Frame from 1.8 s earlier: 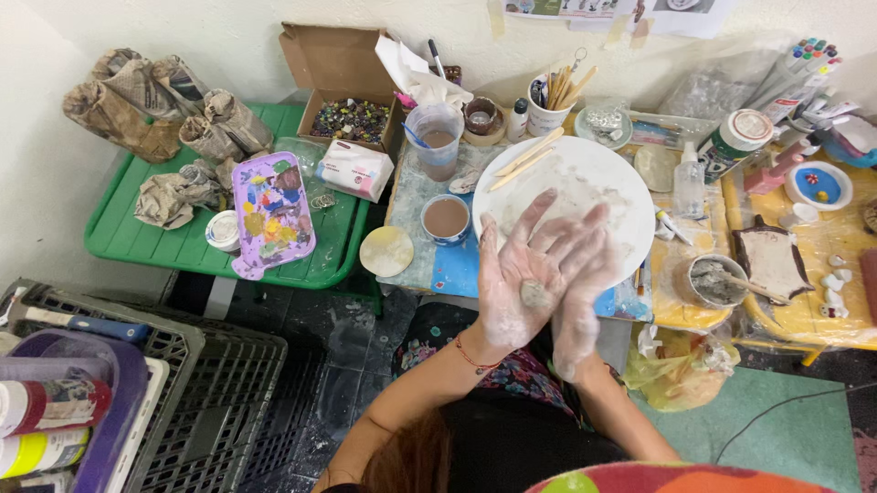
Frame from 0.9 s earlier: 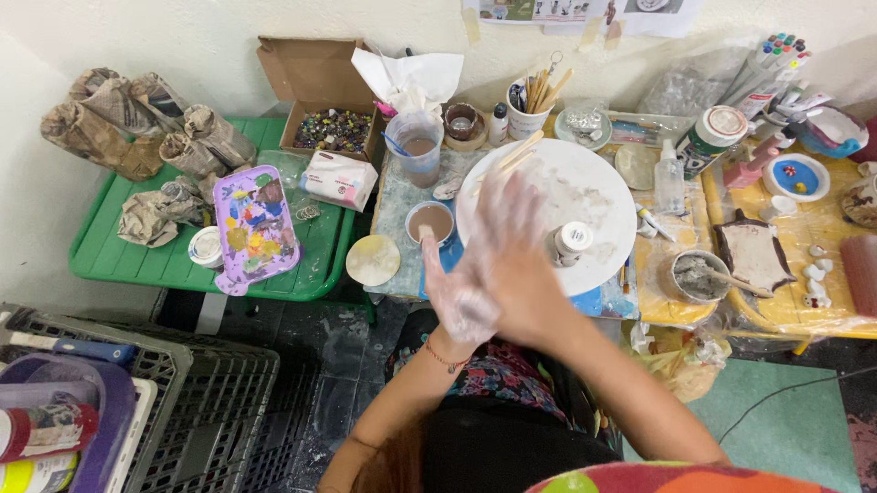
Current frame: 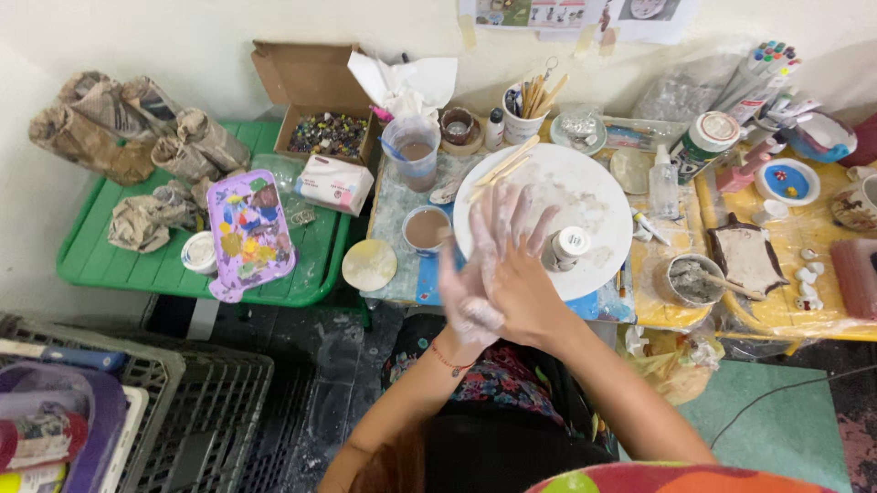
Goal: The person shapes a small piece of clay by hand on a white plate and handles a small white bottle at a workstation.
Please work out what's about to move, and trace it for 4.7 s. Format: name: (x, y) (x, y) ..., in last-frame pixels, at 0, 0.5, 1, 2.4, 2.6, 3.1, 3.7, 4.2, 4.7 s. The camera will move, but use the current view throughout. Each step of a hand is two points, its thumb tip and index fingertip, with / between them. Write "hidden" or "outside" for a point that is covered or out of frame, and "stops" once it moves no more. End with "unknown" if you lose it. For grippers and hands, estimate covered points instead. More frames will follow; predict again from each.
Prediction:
small grey clay ball: hidden (530, 291) (534, 298) (517, 305) (511, 305) (504, 301) (521, 313) (549, 299) (562, 273)
left hand: (443, 234)/(495, 190) (483, 235)/(535, 197) (476, 236)/(529, 209) (427, 292)/(487, 215) (423, 285)/(478, 208) (450, 263)/(489, 241) (479, 279)/(502, 253) (534, 294)/(540, 264) (552, 283)/(555, 219)
right hand: (458, 278)/(488, 188) (533, 289)/(535, 257) (536, 298)/(530, 272) (520, 300)/(559, 254) (529, 298)/(546, 256) (509, 319)/(543, 276) (529, 322)/(530, 311) (570, 304)/(550, 299) (570, 282)/(575, 268)

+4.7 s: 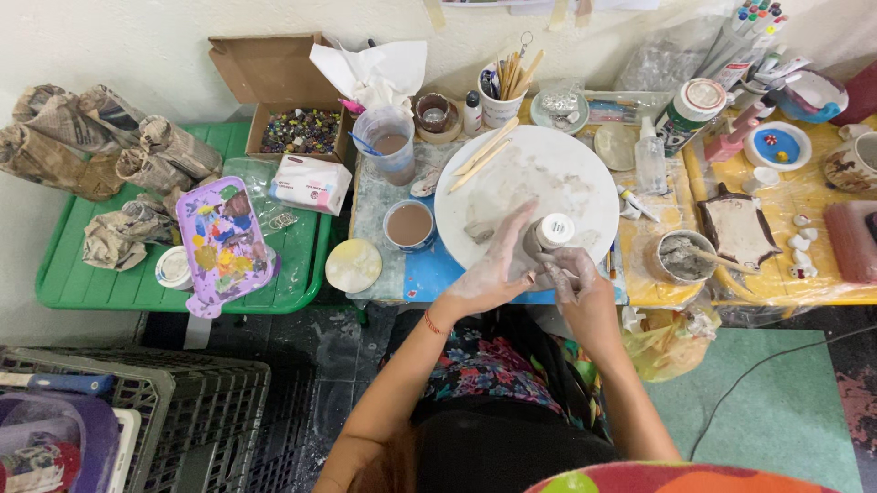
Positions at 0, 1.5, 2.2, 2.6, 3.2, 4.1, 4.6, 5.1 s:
small grey clay ball: (544, 263) (558, 259) (574, 261) (583, 258) (586, 268) (579, 271) (580, 271) (600, 273)
left hand: (534, 276)/(531, 209) (539, 266)/(565, 208) (555, 269)/(556, 218) (557, 269)/(553, 217) (554, 279)/(558, 223) (561, 277)/(560, 218) (550, 272)/(552, 220) (513, 258)/(499, 197)
right hand: (553, 271)/(557, 257) (561, 265)/(569, 258) (566, 261)/(577, 250) (578, 251)/(583, 251) (585, 252)/(587, 253) (577, 256)/(579, 260) (579, 253)/(579, 257) (617, 254)/(600, 258)

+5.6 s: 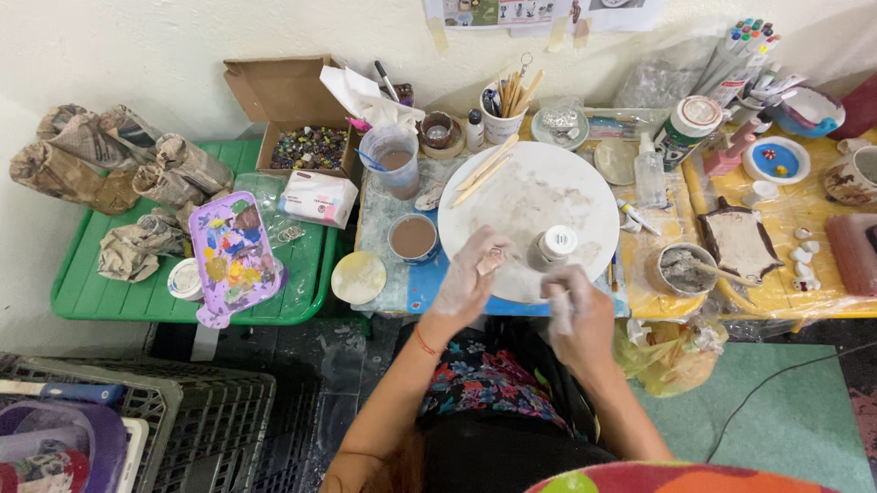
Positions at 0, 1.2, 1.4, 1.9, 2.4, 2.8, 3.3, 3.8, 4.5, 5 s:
small white-capped bottle: (555, 246) (555, 246) (555, 246) (541, 252) (467, 240) (468, 243) (471, 244) (482, 252) (463, 256) (461, 263)
rough grey clay lump: (491, 249) (557, 176) (566, 167) (552, 164) stops
left hand: (501, 257)/(503, 248) (587, 157)/(565, 137) (576, 168)/(558, 145) (558, 280)/(545, 234) (487, 258)/(470, 226) (483, 263)/(465, 229) (493, 257)/(476, 234) (504, 265)/(478, 234) (481, 276)/(457, 236) (478, 277)/(457, 241)
right hand: (552, 282)/(550, 282) (675, 251)/(644, 280) (656, 256)/(641, 258) (574, 208)/(567, 193) (514, 173)/(514, 168) (513, 170)/(515, 165) (508, 174)/(513, 167) (497, 217)/(489, 208) (511, 170)/(515, 161) (500, 218)/(500, 211)

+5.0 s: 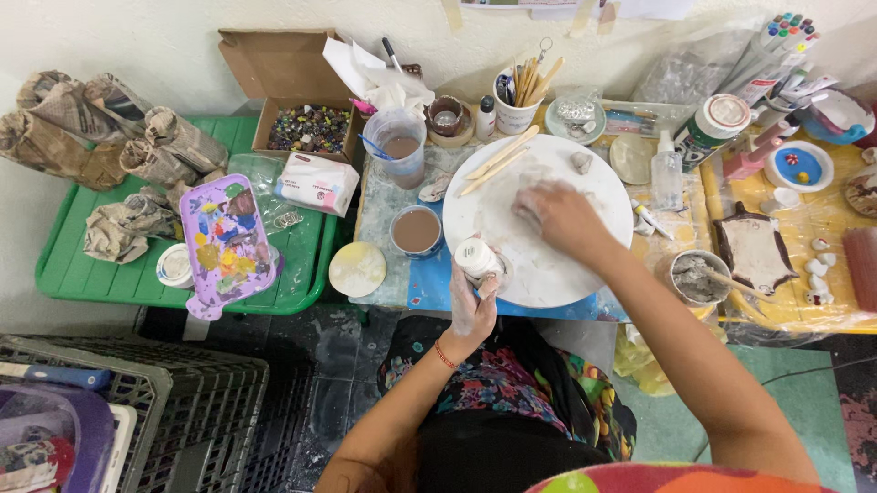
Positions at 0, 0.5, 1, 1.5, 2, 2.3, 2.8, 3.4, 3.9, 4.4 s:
small grey clay ball: hidden hidden (504, 241) (553, 233) (567, 280) (556, 293) (542, 305) (541, 326) (549, 309) (553, 309)
small white-capped bottle: (478, 262) (468, 266) (457, 285) (509, 265) (501, 271) stops
left hand: (496, 277)/(474, 238) (475, 284)/(468, 239) (462, 304)/(462, 256) (526, 282)/(503, 240) (499, 316)/(465, 241) (477, 252)/(536, 194) (526, 240)/(593, 216) (537, 277)/(609, 272) (542, 259)/(598, 277) (529, 249)/(589, 232)
right hand: (519, 215)/(520, 207) (552, 177)/(556, 172) (503, 240)/(504, 237) (567, 238)/(548, 232) (575, 263)/(562, 261) (560, 296)/(558, 287) (551, 319)/(563, 297) (545, 335)/(606, 278) (547, 316)/(554, 288) (557, 321)/(553, 297)

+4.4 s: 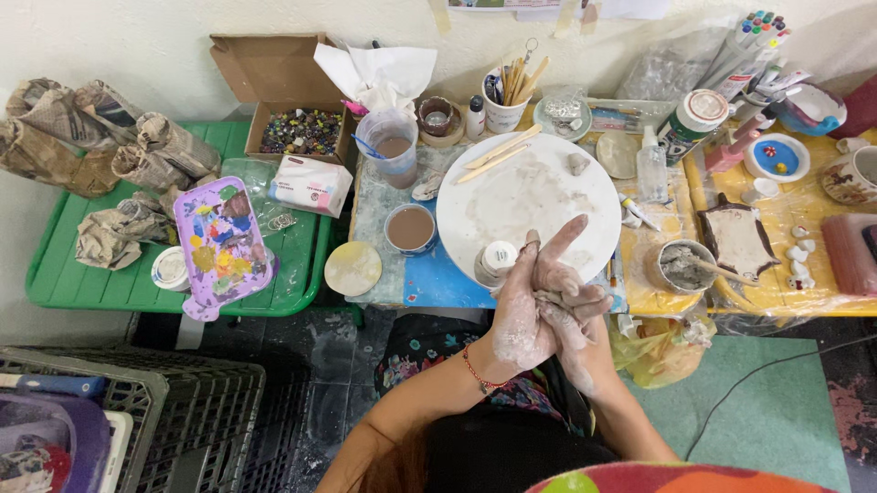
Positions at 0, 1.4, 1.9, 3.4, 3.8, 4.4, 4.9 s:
small grey clay ball: (547, 299) (540, 295) (538, 297) (536, 315) (536, 304) (530, 307) (525, 308)
left hand: (521, 239)/(578, 221) (517, 231)/(568, 220) (510, 237)/(570, 223) (508, 248)/(576, 228) (500, 240)/(570, 207) (474, 232)/(555, 199) (485, 231)/(559, 199)
right hand: (551, 311)/(545, 288) (534, 311)/(552, 261) (533, 305)/(533, 273) (536, 317)/(536, 293) (557, 304)/(532, 276) (535, 313)/(533, 288) (553, 310)/(528, 282)

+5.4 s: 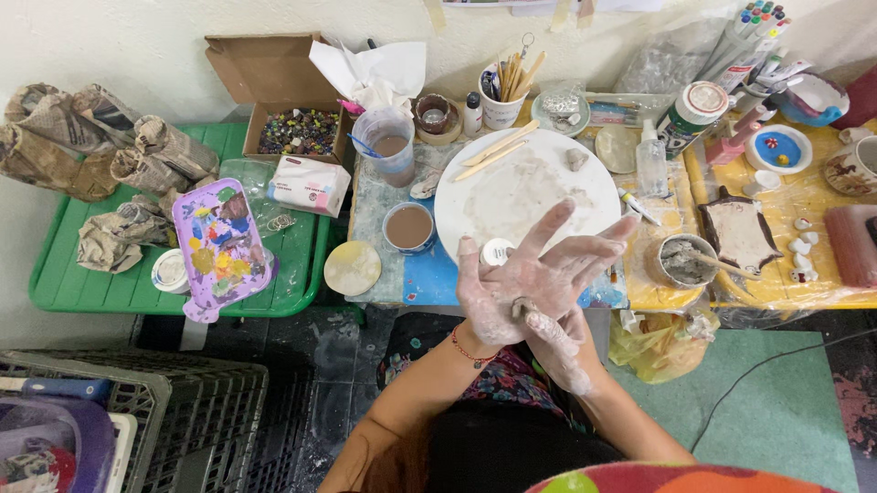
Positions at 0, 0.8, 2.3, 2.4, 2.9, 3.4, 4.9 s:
small grey clay ball: (522, 310) (543, 320) (545, 304) (545, 301) (546, 303) (541, 289) (533, 299)
left hand: (458, 230)/(564, 202) (514, 226)/(568, 204) (527, 239)/(590, 255) (523, 242)/(581, 259) (492, 229)/(565, 226) (492, 236)/(555, 230) (506, 234)/(572, 215)
right hand: (535, 314)/(525, 278) (543, 323)/(536, 283) (551, 303)/(552, 287) (547, 302)/(546, 282) (540, 309)/(540, 265) (534, 303)/(538, 264) (539, 323)/(548, 265)

